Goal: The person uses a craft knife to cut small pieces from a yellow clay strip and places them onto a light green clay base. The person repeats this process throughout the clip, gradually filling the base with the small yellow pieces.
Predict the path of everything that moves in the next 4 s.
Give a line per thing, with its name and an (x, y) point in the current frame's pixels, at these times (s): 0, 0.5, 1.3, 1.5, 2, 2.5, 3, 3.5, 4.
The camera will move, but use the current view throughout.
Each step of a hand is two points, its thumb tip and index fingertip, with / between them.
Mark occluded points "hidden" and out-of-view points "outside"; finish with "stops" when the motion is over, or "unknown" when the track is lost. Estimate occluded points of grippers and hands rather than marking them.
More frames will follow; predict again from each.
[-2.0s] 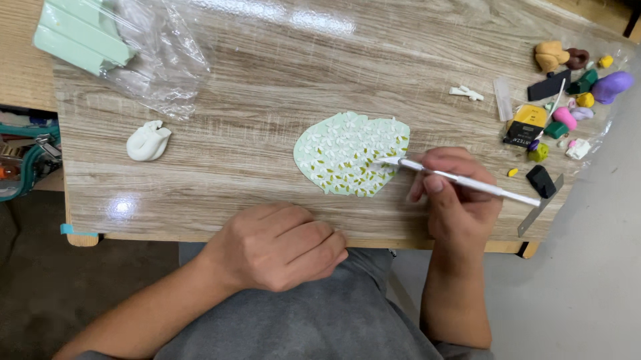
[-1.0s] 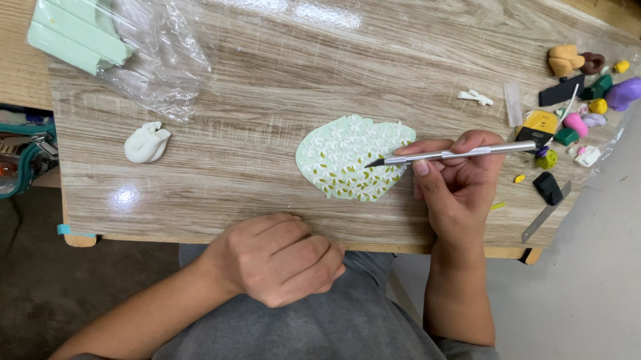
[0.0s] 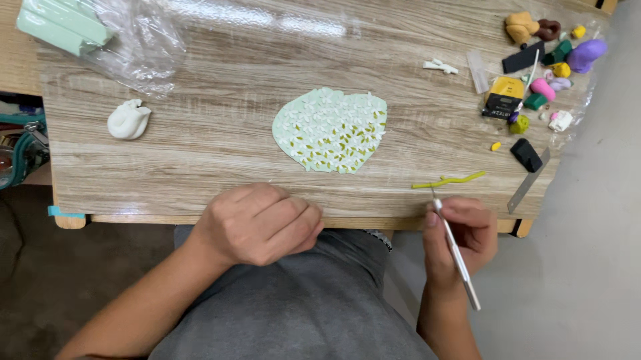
silver craft knife: (454, 249) (423, 250) (418, 247) (414, 245) (423, 247) (433, 186) (438, 148) (447, 71) (438, 69)
left hand: (321, 225)/(311, 215) (327, 216)/(316, 209) (326, 213)/(315, 208) (325, 214)/(314, 209) (326, 220)/(315, 208) (322, 214)/(313, 206) (323, 203)/(314, 197) (324, 197)/(314, 190) (322, 193)/(316, 186)
right hand: (430, 212)/(447, 216) (411, 211)/(420, 232) (411, 207)/(415, 229) (411, 207)/(412, 227) (412, 212)/(419, 227) (424, 179)/(427, 164) (420, 138)/(425, 134) (422, 80)/(453, 66) (414, 78)/(447, 67)

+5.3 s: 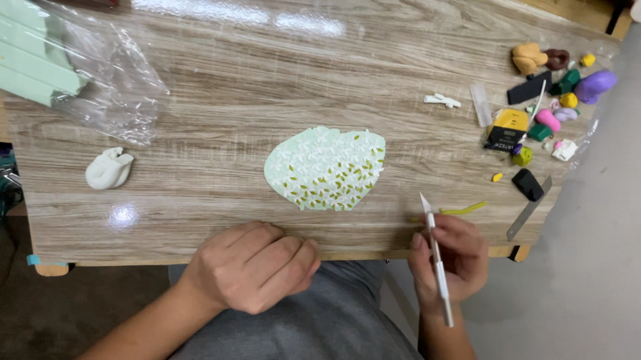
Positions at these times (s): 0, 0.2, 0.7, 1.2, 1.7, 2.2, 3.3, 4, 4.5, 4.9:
silver craft knife: (437, 260) (431, 283) (420, 286) (415, 288) (402, 281) (359, 208) (355, 189) (355, 192) (454, 277) (439, 285)
left hand: (319, 257)/(309, 252) (323, 260)/(313, 249) (324, 257)/(317, 245) (322, 257)/(316, 245) (370, 326)/(387, 326) (362, 270)/(361, 275) (361, 244)/(361, 244) (364, 248)/(361, 224) (332, 270)/(337, 261) (341, 252)/(339, 251)
right hand: (415, 236)/(439, 236) (419, 246)/(435, 266) (411, 250)/(421, 267) (407, 247)/(415, 262) (392, 241)/(401, 254) (357, 191)/(363, 189) (350, 183)/(357, 182) (362, 192)/(358, 179) (430, 245)/(451, 253) (423, 251)/(442, 266)

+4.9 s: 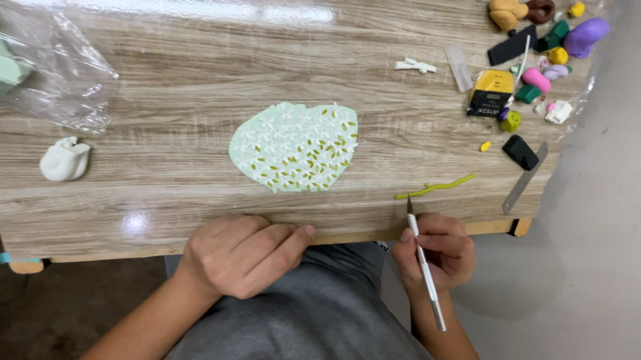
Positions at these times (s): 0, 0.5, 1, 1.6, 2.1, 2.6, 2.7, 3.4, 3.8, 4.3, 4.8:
silver craft knife: (424, 264) (403, 269) (399, 264) (425, 248) (396, 191) (380, 189) (380, 190) (378, 187) (395, 201) (422, 260) (416, 264)
left hand: (308, 233)/(307, 233) (301, 244)/(303, 237) (301, 242)/(304, 237) (296, 244)/(302, 233) (297, 221)/(301, 223) (296, 218)/(298, 220) (297, 220)/(300, 221) (298, 221)/(301, 221) (296, 227)/(301, 227) (299, 236)/(305, 226) (302, 232)/(302, 228)
right hand: (406, 230)/(427, 244) (389, 227)/(398, 246) (388, 226)/(394, 242) (398, 223)/(416, 227) (371, 181)/(391, 177) (359, 182)/(373, 182) (359, 181)/(371, 180) (357, 175)/(366, 180) (374, 194)/(381, 186) (403, 229)/(425, 247) (400, 227)/(410, 243)

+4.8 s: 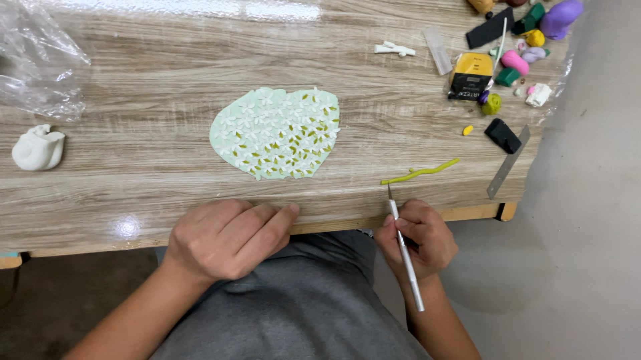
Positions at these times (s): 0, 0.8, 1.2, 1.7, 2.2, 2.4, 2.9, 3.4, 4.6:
silver craft knife: (405, 249) (394, 250) (384, 246) (410, 165) (398, 137) (396, 142) (385, 142) (385, 143) (392, 253)
left hand: (287, 217)/(288, 214) (287, 217)/(290, 211) (287, 219)/(289, 212) (282, 211)/(290, 208) (279, 202)/(282, 196) (280, 199)/(283, 197) (281, 200)/(284, 196) (281, 200)/(284, 196) (287, 214)/(288, 209)
right hand: (388, 213)/(398, 230) (381, 213)/(388, 228) (374, 213)/(379, 228) (390, 163)/(396, 144) (374, 133)/(380, 132) (369, 138)/(389, 135) (361, 137)/(382, 138) (358, 135)/(374, 138) (381, 208)/(386, 224)

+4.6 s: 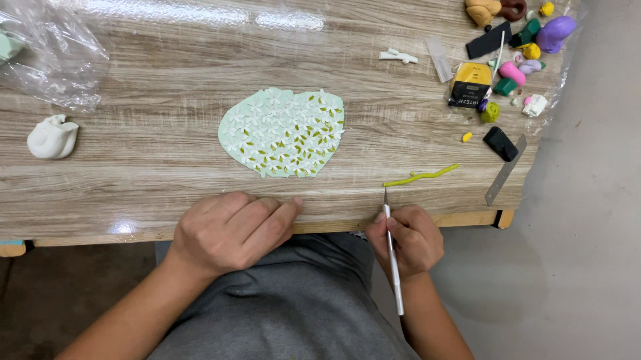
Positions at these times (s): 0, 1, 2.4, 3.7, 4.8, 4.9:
silver craft knife: (393, 256) (419, 239) (371, 8) (423, 236) (399, 251) (397, 250)
left hand: (291, 211)/(292, 206) (291, 210)/(289, 207) (286, 199)/(291, 193) (292, 216)/(296, 200) (295, 206)/(293, 199) (295, 206)/(293, 201)
right hand: (382, 211)/(387, 227) (390, 204)/(407, 205) (345, 73)/(339, 27) (404, 209)/(426, 210) (384, 214)/(390, 227) (384, 214)/(389, 225)

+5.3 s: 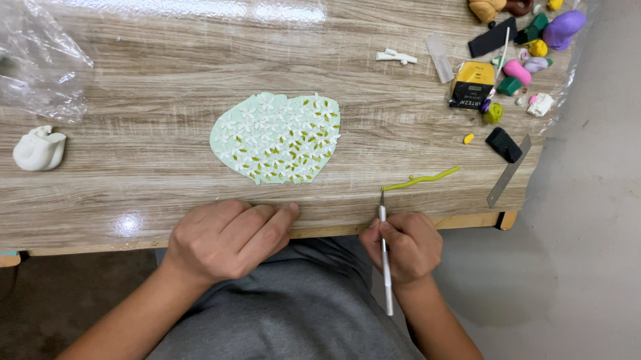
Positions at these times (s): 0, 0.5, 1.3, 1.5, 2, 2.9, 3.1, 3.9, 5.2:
silver craft knife: (386, 254) (377, 230) (432, 117) (417, 93) (403, 70) (383, 157) (359, 191) (374, 170) (371, 178)
left hand: (288, 217)/(289, 211) (281, 216)/(282, 213) (285, 207)/(286, 205) (285, 207)/(286, 203) (281, 204)/(284, 198) (276, 203)/(278, 199) (273, 204)/(281, 199) (275, 203)/(279, 201) (273, 212)/(275, 211)
right hand: (377, 218)/(381, 229) (356, 223)/(373, 216) (405, 124)/(424, 111) (395, 105)/(430, 75) (371, 85)/(394, 72) (357, 152)/(382, 148) (337, 171)/(359, 179) (355, 152)/(368, 151) (350, 167)/(364, 160)

